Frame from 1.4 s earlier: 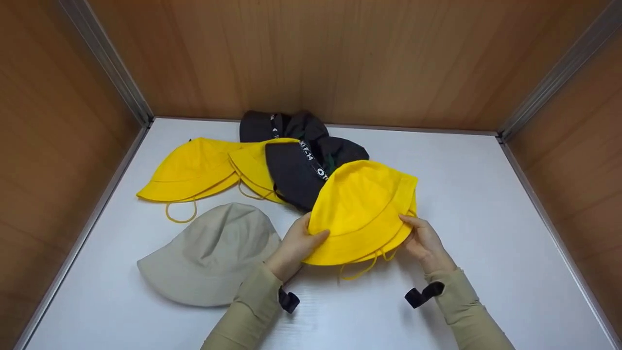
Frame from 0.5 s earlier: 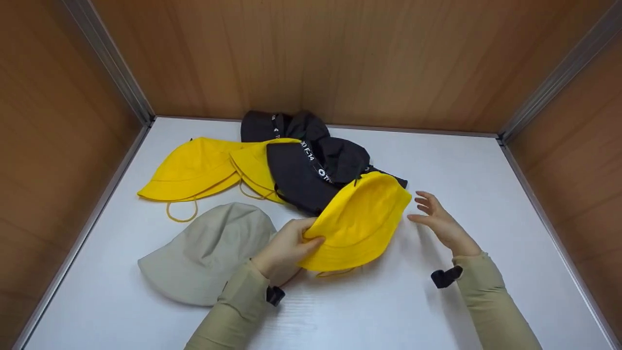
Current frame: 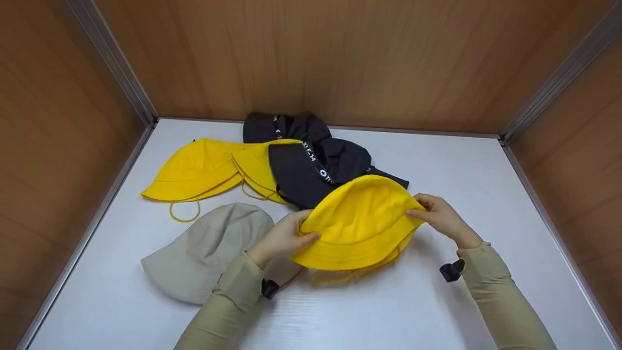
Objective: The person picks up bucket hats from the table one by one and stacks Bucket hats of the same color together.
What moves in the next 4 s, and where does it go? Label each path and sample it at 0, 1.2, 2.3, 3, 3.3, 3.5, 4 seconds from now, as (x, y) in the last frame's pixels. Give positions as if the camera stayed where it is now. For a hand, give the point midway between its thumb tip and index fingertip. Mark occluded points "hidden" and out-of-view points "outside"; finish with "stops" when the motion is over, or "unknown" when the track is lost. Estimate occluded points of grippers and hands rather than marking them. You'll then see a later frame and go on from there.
yellow bucket hat: (360, 225) (391, 245) (376, 249) (374, 249) (374, 252) stops
left hand: (320, 227) (341, 228) (322, 235) (318, 238) (316, 242) stops
right hand: (400, 211) (432, 245) (420, 249) (420, 250) (419, 252) (419, 254) (424, 258)

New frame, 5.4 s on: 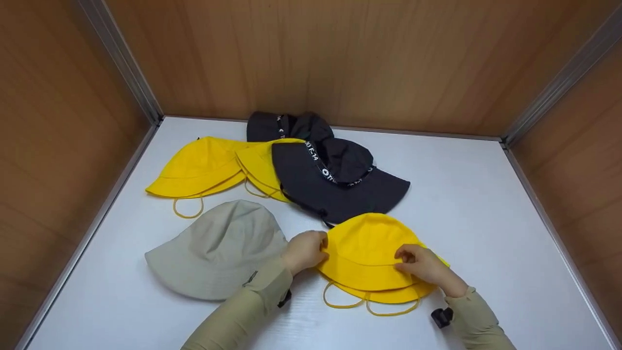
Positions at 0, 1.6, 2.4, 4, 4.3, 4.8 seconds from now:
left hand: (322, 254) (147, 187) (152, 185) (148, 178) (173, 180) (184, 191)

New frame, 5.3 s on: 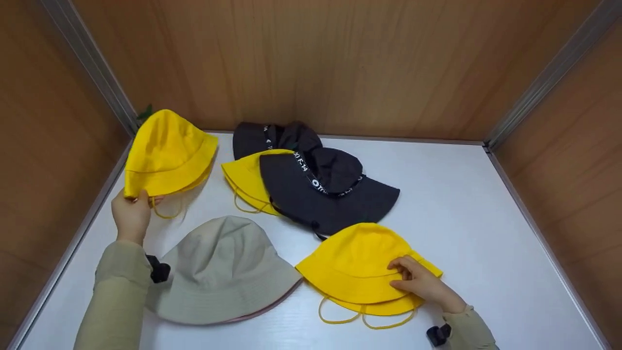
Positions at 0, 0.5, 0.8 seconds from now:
yellow bucket hat: (168, 156) (161, 137) hidden
left hand: (139, 187) (150, 169) unknown

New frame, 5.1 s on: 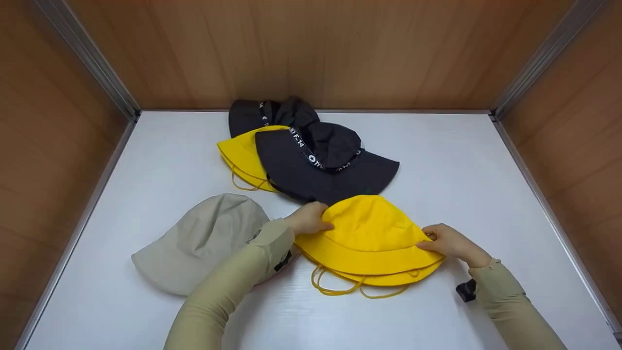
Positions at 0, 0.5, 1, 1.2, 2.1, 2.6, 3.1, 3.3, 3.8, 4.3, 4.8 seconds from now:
left hand: (327, 222) (326, 219) (322, 224) (320, 225) (317, 226) (314, 237) (264, 188) (241, 168) (223, 160) (224, 164) (239, 163)
right hand: (416, 245) (416, 238) (414, 236) (414, 237) (416, 236) (399, 245) stops

